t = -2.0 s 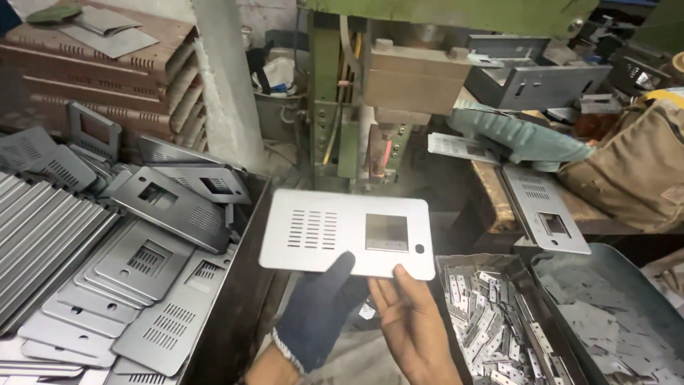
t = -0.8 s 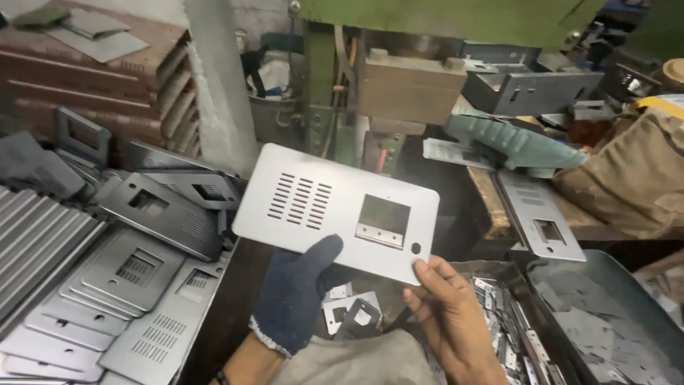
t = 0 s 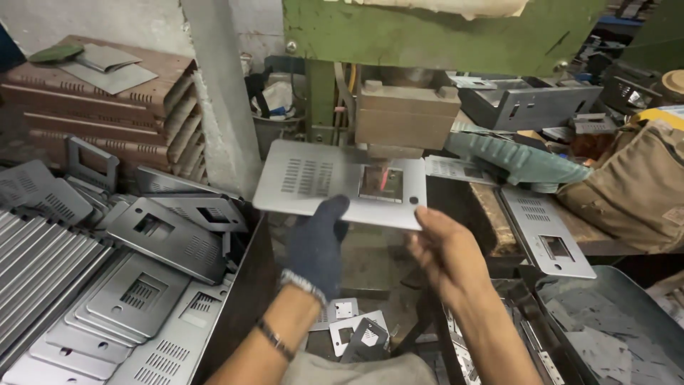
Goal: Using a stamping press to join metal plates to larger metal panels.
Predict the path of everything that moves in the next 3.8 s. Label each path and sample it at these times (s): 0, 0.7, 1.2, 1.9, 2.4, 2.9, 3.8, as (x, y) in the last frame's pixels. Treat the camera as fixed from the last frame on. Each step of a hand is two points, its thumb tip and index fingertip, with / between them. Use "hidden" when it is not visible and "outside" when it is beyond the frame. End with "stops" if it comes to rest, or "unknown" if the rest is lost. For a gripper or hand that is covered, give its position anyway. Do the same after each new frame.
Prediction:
vented silver metal panel: (342, 185) (344, 173) (343, 172) (345, 173) (344, 175) (349, 173) (359, 178)
narrow metal hinge: (379, 199) (378, 181) (378, 179) (380, 180) (381, 180) (382, 181) hidden
left hand: (337, 203)/(341, 199) (339, 179)/(338, 180) (341, 179)/(340, 179) (341, 179)/(344, 182) (343, 183)/(348, 182) (306, 176)/(309, 172) (306, 177)/(315, 179)
right hand: (423, 211)/(416, 212) (416, 190)/(410, 192) (417, 188)/(411, 190) (419, 188)/(411, 191) (420, 190)/(411, 193) (421, 189)/(416, 192) (433, 198)/(428, 199)

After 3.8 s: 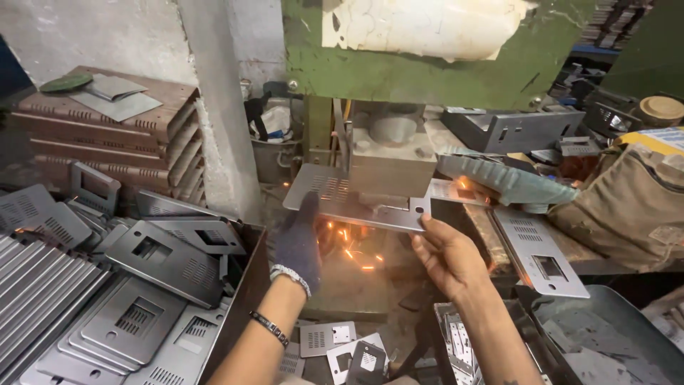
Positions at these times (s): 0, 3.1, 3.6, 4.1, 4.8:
vented silver metal panel: (356, 199) hidden hidden (298, 269) (307, 266)
right hand: (427, 219)/(423, 219) outside (593, 379)/(612, 382) unknown

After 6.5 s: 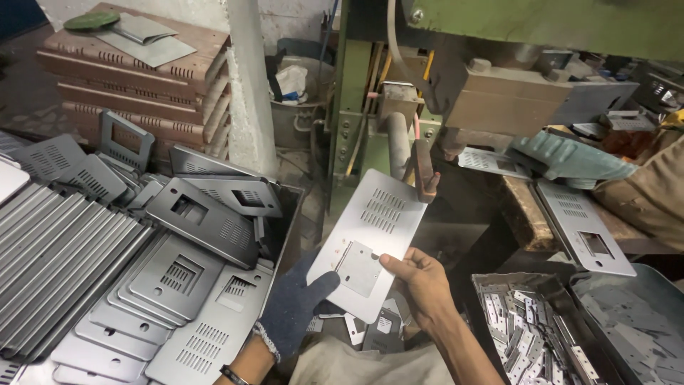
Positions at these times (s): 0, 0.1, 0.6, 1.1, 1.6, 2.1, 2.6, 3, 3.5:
vented silver metal panel: (368, 245) (368, 246) (368, 247) (391, 258) (485, 232) (444, 170) (446, 177) (449, 168) (450, 178)
small square metal plate: (359, 269) (359, 270) (358, 271) (379, 280) (475, 253) (445, 189) (445, 190) (447, 183) (449, 190)
left hand: (334, 275)/(334, 249) (334, 275)/(334, 248) (332, 278)/(336, 254) (356, 288)/(354, 265) (454, 256)/(440, 239) (428, 189)/(423, 182) (416, 187)/(419, 188) (416, 187)/(419, 187) (422, 181)/(425, 185)
right hand: (385, 258)/(388, 256) (384, 259)/(388, 256) (383, 262)/(388, 259) (405, 274)/(407, 271) (501, 245)/(490, 236) (463, 174)/(455, 169) (465, 179)/(459, 177) (466, 175)/(466, 177) (472, 174)/(463, 176)

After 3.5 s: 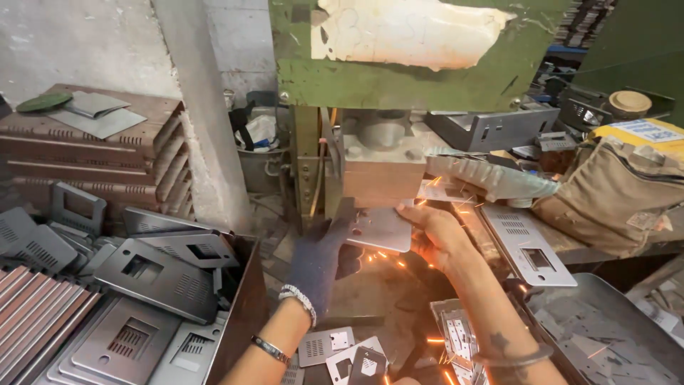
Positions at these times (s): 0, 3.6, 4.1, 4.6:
vented silver metal panel: (156, 280) (155, 383) (129, 297) (244, 258)
left hand: (346, 221)/(353, 224) (137, 370)/(140, 337) (131, 315)/(150, 291) (244, 282)/(262, 257)

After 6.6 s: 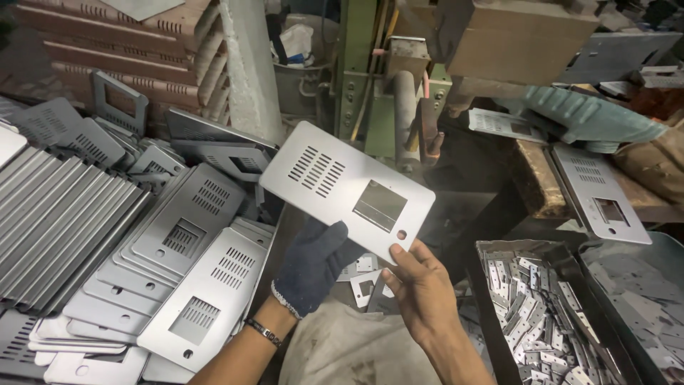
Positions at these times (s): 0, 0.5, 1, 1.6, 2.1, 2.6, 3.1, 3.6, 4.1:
vented silver metal panel: (348, 192) (361, 185) (388, 161) (409, 105) (408, 109) (414, 111) (420, 115) (416, 109) (403, 103)
narrow metal hinge: (374, 216) (391, 208) (423, 184) (442, 116) (442, 118) (443, 120) hidden hidden hidden
left hand: (339, 226)/(349, 202) (360, 230)/(369, 211) (389, 201)/(394, 178) (408, 127)/(416, 127) (412, 126)/(417, 122) (371, 111)/(375, 107) (379, 115)/(382, 113) (381, 109)/(387, 114) (365, 101)/(376, 108)
right hand: (396, 247)/(394, 241) (415, 240)/(412, 231) (445, 218)/(444, 211) (470, 141)/(466, 140) (473, 143)/(467, 144) (472, 143)/(472, 146) (481, 149)/(481, 151) (477, 152)/(473, 152) (461, 142)/(457, 143)

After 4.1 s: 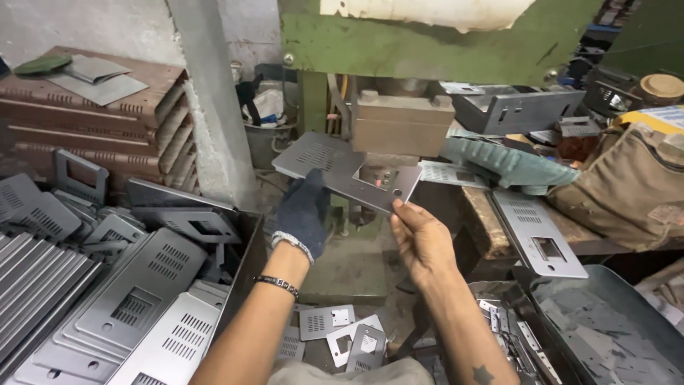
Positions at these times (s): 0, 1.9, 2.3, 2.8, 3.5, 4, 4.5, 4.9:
vented silver metal panel: (347, 172) hidden hidden (355, 283) (359, 288) stops
small square metal plate: hidden (647, 332) (425, 308) (351, 305) (348, 312) stops
right hand: (402, 203)/(399, 204) (661, 349)/(672, 342) (443, 314)/(446, 297) (360, 305)/(369, 295) (376, 302)/(380, 299) stops

